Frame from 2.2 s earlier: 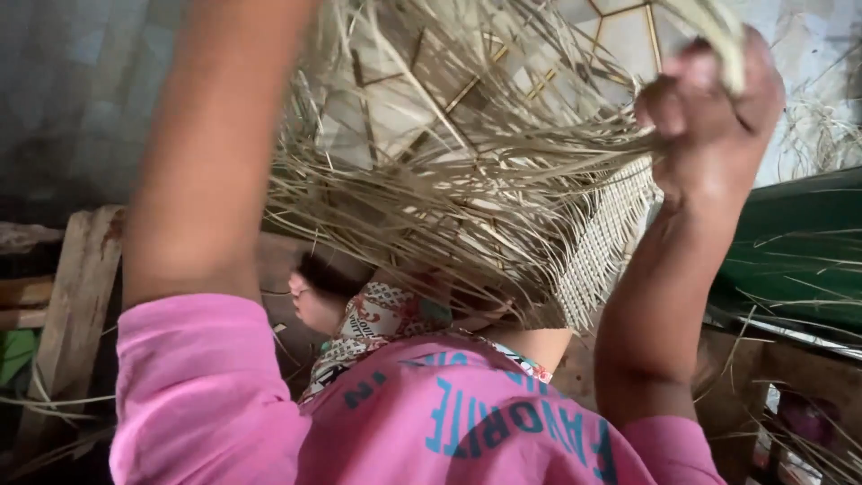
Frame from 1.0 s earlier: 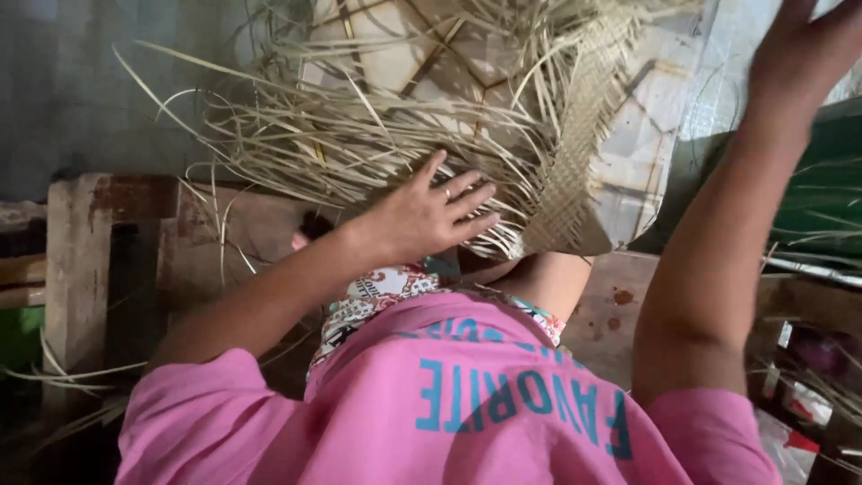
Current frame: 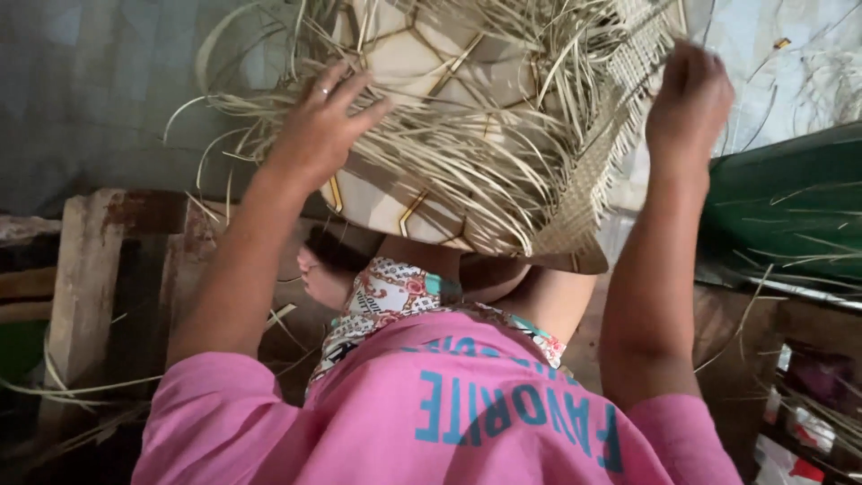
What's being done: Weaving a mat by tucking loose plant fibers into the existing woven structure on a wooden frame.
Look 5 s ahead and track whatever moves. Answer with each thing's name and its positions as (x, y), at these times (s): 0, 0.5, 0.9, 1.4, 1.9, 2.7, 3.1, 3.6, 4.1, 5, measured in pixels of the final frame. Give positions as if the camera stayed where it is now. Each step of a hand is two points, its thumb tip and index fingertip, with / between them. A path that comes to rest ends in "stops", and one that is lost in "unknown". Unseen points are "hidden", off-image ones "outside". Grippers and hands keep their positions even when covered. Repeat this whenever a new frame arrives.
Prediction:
partly woven straw mat with loose fibers: (566, 135) (575, 144) (614, 196) (648, 173) (648, 173) (648, 173) (648, 173) (648, 173) (605, 122) (568, 133)
long wooden plank: hidden hidden hidden (620, 454) (620, 454) (627, 449) (660, 420) (668, 446) (792, 275) outside
left hand: (336, 123)/(393, 98) (423, 99)/(469, 67) (420, 141)/(485, 103) (421, 204)/(471, 193) (489, 190)/(504, 194) (517, 188)/(528, 183) (521, 165)/(535, 167) (542, 193)/(549, 193) (549, 240)/(580, 195) (521, 231)/(557, 193)
right hand: (662, 58)/(649, 65) (650, 67)/(677, 40) (727, 160)/(745, 141) (569, 476)/(565, 478) (560, 435)/(570, 431) (560, 444)/(560, 466) (611, 417)/(621, 439) (602, 443)/(604, 462) (772, 310)/(775, 309) outside

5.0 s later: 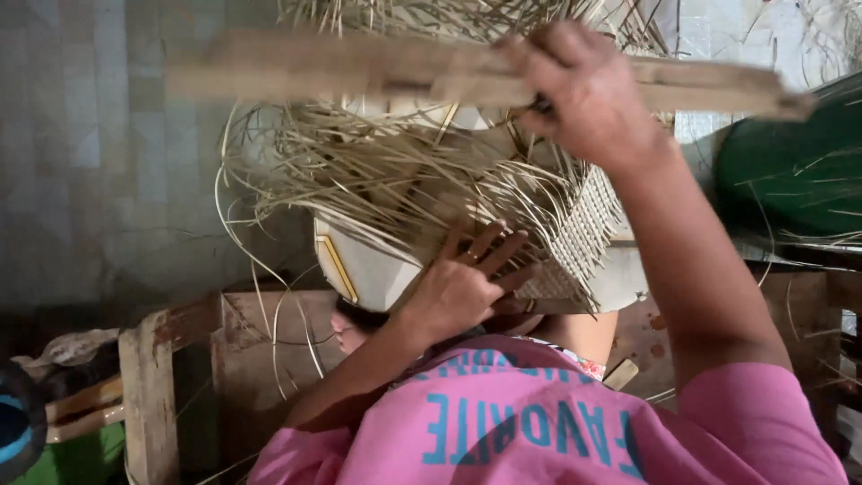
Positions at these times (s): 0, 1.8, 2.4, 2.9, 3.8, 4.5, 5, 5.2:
partly woven straw mat with loose fibers: (545, 189) (550, 193) (550, 193) (536, 219) (540, 218) (537, 211) (541, 226) (542, 228)
long wooden plank: (485, 75) (563, 117) (630, 171) (719, 242) stops
left hand: (515, 307)/(542, 268) (494, 312)/(506, 302) (495, 351)/(500, 319) (488, 326)/(483, 320) (544, 297)/(541, 291) (549, 298)/(552, 285) (533, 326)/(537, 320) (509, 324)/(514, 325)
right hand: (530, 76)/(510, 38) (578, 133)/(592, 110) (569, 280)/(580, 255) (612, 301)/(607, 289) (625, 275)/(618, 264) (559, 245)/(577, 195) (577, 257)/(578, 229) (583, 273)/(573, 269)

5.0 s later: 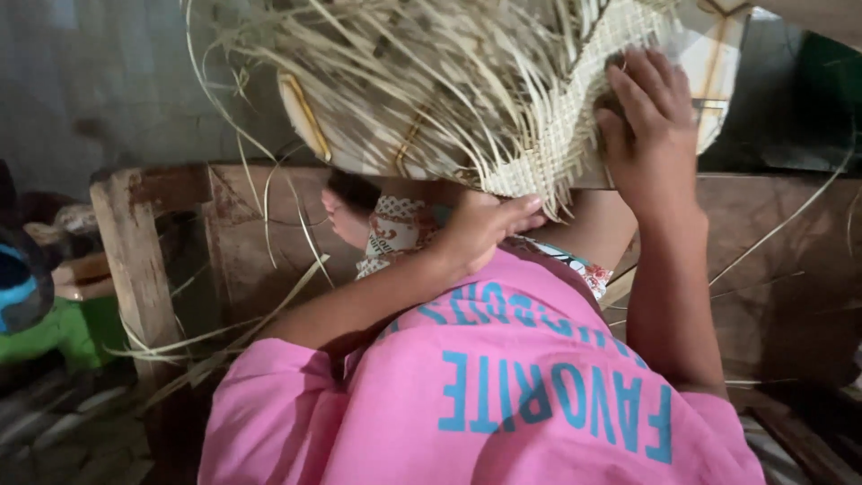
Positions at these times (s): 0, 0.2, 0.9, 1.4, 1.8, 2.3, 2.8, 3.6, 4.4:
partly woven straw mat with loose fibers: (566, 94) (565, 91) (566, 84) (570, 91) (571, 79) (581, 77) (576, 75) (578, 66) (574, 74)
left hand: (535, 201)/(541, 197) (505, 193)/(510, 195) (468, 198)/(477, 205) (431, 196)/(424, 170) (441, 204)/(440, 173) (434, 199)/(448, 172) (442, 202)/(430, 180) (461, 186)/(466, 178) (472, 196)/(464, 189)
right hand: (601, 107)/(608, 66) (604, 118)/(591, 110) (522, 170)/(507, 161) (522, 167)/(513, 160) (481, 168)/(460, 163) (465, 161)/(459, 162) (477, 164)/(473, 166) (468, 157)/(476, 158) (474, 151)/(482, 152)

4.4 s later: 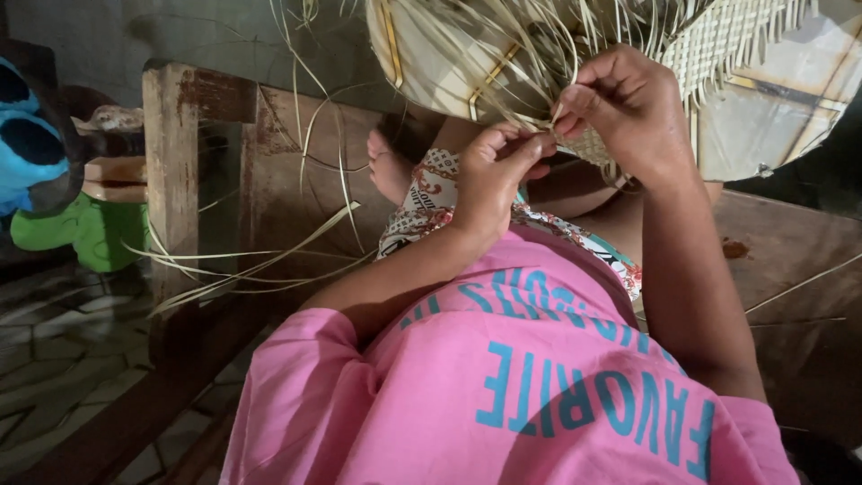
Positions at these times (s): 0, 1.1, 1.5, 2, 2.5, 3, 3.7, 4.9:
left hand: (543, 146)/(535, 138) (528, 127)/(527, 120) (531, 130)/(532, 118) (523, 129)/(523, 115) (539, 125)/(540, 124) (534, 129)/(533, 131) (533, 132)/(534, 126) (533, 131)/(534, 121)
right hand: (563, 91)/(572, 92) (549, 120)/(561, 99) (550, 127)/(561, 112) (547, 119)/(548, 114) (551, 107)/(551, 104) (550, 97)/(543, 98) (552, 77)/(567, 76) (554, 108)/(555, 106)

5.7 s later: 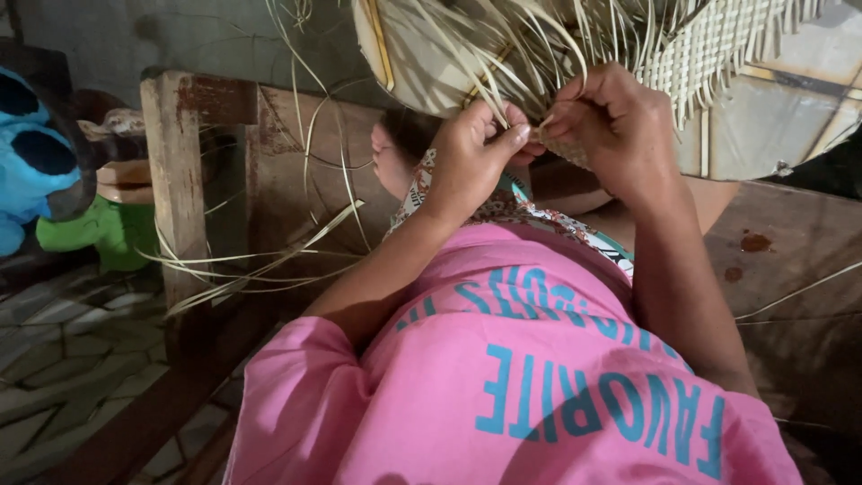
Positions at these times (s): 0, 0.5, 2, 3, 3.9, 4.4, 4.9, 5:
left hand: (522, 129)/(521, 134) (499, 128)/(493, 140) (531, 133)/(534, 137) (536, 133)/(535, 141) stops
right hand: (577, 105)/(568, 106) (553, 121)/(558, 116) (563, 105)/(566, 104) (566, 118)/(559, 109) (571, 127)/(566, 122) (543, 172)/(547, 168) (529, 173)/(538, 179) (545, 177)/(548, 166)

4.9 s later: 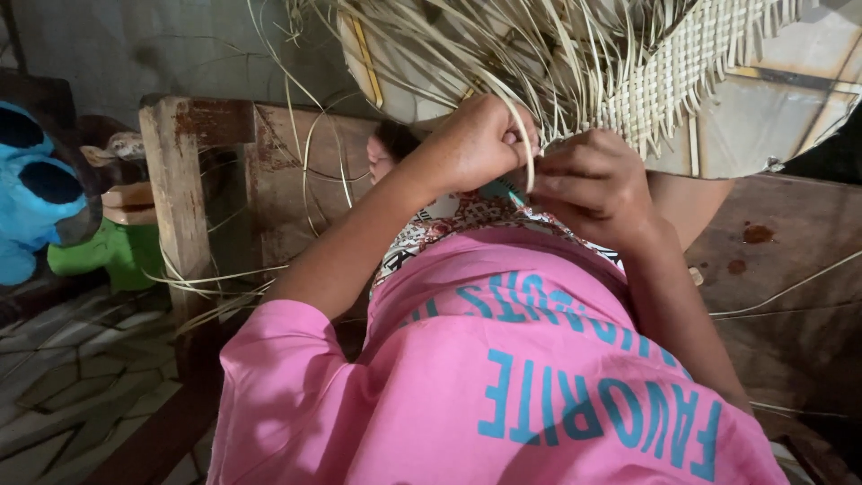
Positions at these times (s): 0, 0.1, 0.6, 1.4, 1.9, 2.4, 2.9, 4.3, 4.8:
left hand: (529, 146)/(534, 160) (527, 147)/(530, 159) (527, 158)/(527, 150) (547, 167)/(531, 163) (537, 136)/(539, 142) (529, 146)/(518, 135) (492, 125)/(528, 94) (523, 253)/(533, 235) (505, 156)/(507, 133)
right hand: (522, 188)/(531, 193) (538, 191)/(540, 180) (540, 145)/(538, 138) (562, 139)/(562, 134) (555, 143)/(557, 137) (551, 141)/(551, 134) (539, 150)/(540, 150) (536, 147)/(541, 140) (549, 147)/(551, 143)

